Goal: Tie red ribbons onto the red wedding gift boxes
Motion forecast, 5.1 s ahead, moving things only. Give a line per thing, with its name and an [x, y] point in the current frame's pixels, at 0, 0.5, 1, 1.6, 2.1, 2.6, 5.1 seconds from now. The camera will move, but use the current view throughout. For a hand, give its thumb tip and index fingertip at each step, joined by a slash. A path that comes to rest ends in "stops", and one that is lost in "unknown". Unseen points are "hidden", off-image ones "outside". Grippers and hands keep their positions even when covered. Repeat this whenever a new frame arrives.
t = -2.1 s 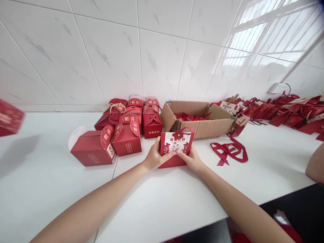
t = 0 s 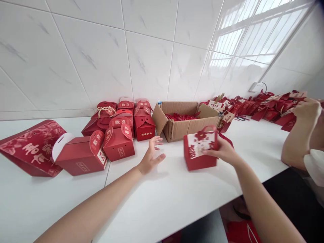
red gift box with white illustrated flap: [201, 150] [228, 138] [247, 129] stops
red floral gift box with calligraphy: [33, 149] [33, 149] [33, 149] [33, 149] [33, 149] [33, 149] [138, 164]
open cardboard box of ribbons: [186, 121] [186, 121] [186, 121] [186, 121] [186, 121] [186, 121] [197, 120]
long red satin ribbon: [227, 140] [227, 140] [211, 147] [198, 147] [203, 151] stops
left hand: [166, 153]/[161, 138] [165, 152]/[162, 138] [165, 150]/[162, 140] [169, 156]/[165, 145] [166, 158]/[166, 160] [166, 155]/[166, 157] [133, 137]/[111, 119]

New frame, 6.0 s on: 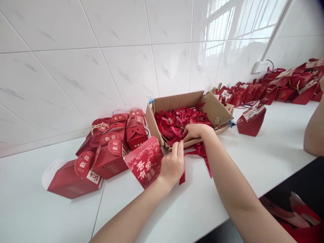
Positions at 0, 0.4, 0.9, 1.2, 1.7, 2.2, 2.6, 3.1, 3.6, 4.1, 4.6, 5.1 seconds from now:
red floral gift box with calligraphy: [145, 162] [145, 162] [145, 162] [145, 162] [145, 162] [145, 162] [145, 162] [145, 162] [145, 162] [143, 167] [146, 168] [147, 169]
open cardboard box of ribbons: [188, 119] [188, 121] [190, 124] [191, 125] [187, 121] [173, 122] stops
short red leather handle strap: hidden hidden hidden hidden [187, 106] [194, 149] [181, 186] [163, 166] [166, 163] [157, 162] [143, 162] [142, 160]
left hand: [177, 154]/[182, 141] [182, 158]/[186, 150] [184, 165]/[190, 156] [185, 166]/[190, 156] [182, 162]/[186, 148] [174, 144]/[177, 138] [160, 163]/[175, 164] [144, 144]/[153, 147] [130, 156]/[125, 138] [132, 161]/[132, 150] [136, 158]/[138, 157] [137, 159]/[138, 158]
right hand: [185, 142]/[187, 142] [190, 118]/[185, 115] [188, 120]/[184, 115] [188, 119]/[185, 115] [191, 109]/[189, 106] [187, 136]/[186, 145] [175, 163]/[172, 181] [161, 147]/[154, 161] [161, 151]/[157, 157] [158, 157]/[152, 162] [150, 155]/[142, 160] [148, 155]/[140, 159]

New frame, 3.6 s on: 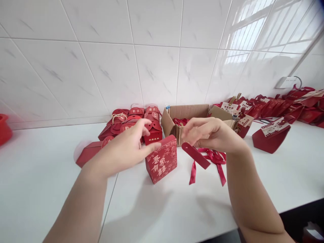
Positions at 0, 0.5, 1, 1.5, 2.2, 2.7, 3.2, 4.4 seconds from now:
red floral gift box with calligraphy: [161, 160] [159, 159] [160, 160] [160, 161] [159, 159] [156, 155] [155, 151] [148, 160]
short red leather handle strap: [196, 155] [176, 156] [162, 153] [162, 152] [156, 143] [166, 133] [165, 134] [158, 142]
left hand: [157, 145]/[152, 128] [153, 150]/[153, 141] [155, 148]/[157, 148] [157, 149]/[157, 149] [156, 148]/[156, 149] [151, 158]/[164, 137] [151, 150]/[161, 133] [148, 146]/[160, 139]
right hand: [190, 145]/[189, 149] [177, 152]/[173, 154] [168, 149]/[162, 151] [167, 148]/[161, 150] [161, 146]/[167, 146] [172, 138]/[169, 148] [180, 138]/[171, 149] [175, 143]/[172, 153]

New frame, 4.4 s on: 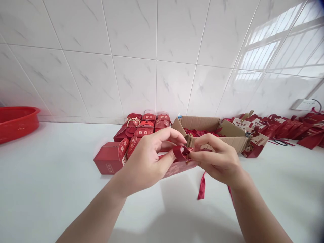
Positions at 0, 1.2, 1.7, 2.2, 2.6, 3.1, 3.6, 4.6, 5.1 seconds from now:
red floral gift box with calligraphy: [177, 165] [182, 168] [200, 152] [174, 155] [182, 154] [197, 155] [184, 158] [176, 176] [172, 173]
short red leather handle strap: [182, 150] [185, 150] [186, 160] [183, 162] [187, 165] [187, 159] [186, 152] [185, 143] [183, 148]
left hand: [173, 152]/[187, 147] [177, 150]/[190, 150] [181, 154]/[191, 160] [192, 165]/[200, 148] [192, 165]/[197, 161] [183, 154]/[190, 161] [186, 154]/[187, 156] [178, 141]/[177, 144] [181, 143]/[180, 148]
right hand: [196, 152]/[194, 161] [191, 150]/[193, 143] [196, 151]/[192, 150] [197, 156]/[191, 165] [204, 156]/[195, 166] [195, 153]/[189, 150] [197, 152]/[195, 158] [184, 157]/[185, 155] [184, 154]/[183, 151]

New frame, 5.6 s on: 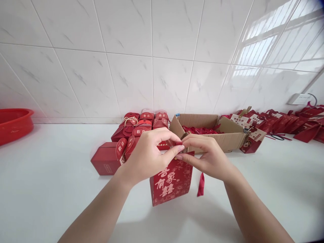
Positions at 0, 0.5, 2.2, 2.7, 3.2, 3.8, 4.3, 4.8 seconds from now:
red floral gift box with calligraphy: [171, 177] [170, 191] [256, 152] [283, 160] outside stops
long red satin ribbon: [201, 184] [201, 184] [201, 184] [201, 184] [201, 184] [201, 184] [201, 184] [206, 177]
short red leather handle strap: [181, 148] [173, 169] hidden hidden hidden hidden hidden hidden
red gift box with rounded top flaps: [130, 146] [130, 146] [130, 146] [130, 146] [140, 150] [150, 157] [162, 161] [161, 162]
left hand: [182, 146]/[182, 149] [170, 148]/[164, 153] [160, 143]/[158, 147] [137, 132]/[134, 131] [153, 148]/[141, 142] [159, 148]/[150, 151] [159, 156]/[161, 142] [162, 155]/[155, 157]
right hand: [179, 155]/[179, 155] [192, 147]/[196, 163] [305, 118]/[304, 122] unknown

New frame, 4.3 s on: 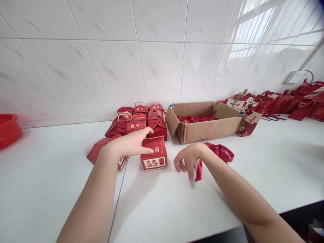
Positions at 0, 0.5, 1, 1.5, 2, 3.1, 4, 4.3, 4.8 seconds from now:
long red satin ribbon: [219, 153] [201, 164] [212, 148] [203, 136] [199, 142] [187, 153] [189, 157] stops
red gift box with rounded top flaps: [153, 153] [153, 154] [159, 160] [160, 158] [161, 158] [162, 158] [164, 160] stops
left hand: [153, 149]/[154, 135] [157, 147]/[149, 149] [163, 137]/[150, 149] [162, 146]/[157, 145] [164, 148]/[166, 149] [166, 146]/[166, 148] [168, 143]/[166, 145] [167, 144]/[167, 145] [169, 145]/[168, 145]
right hand: [194, 186]/[181, 173] [205, 162]/[192, 159] [200, 136]/[202, 137] [209, 101]/[210, 99] [199, 121]/[202, 123] [173, 138]/[177, 141] [172, 141]/[175, 142] [174, 138]/[176, 141] [176, 139]/[179, 138]

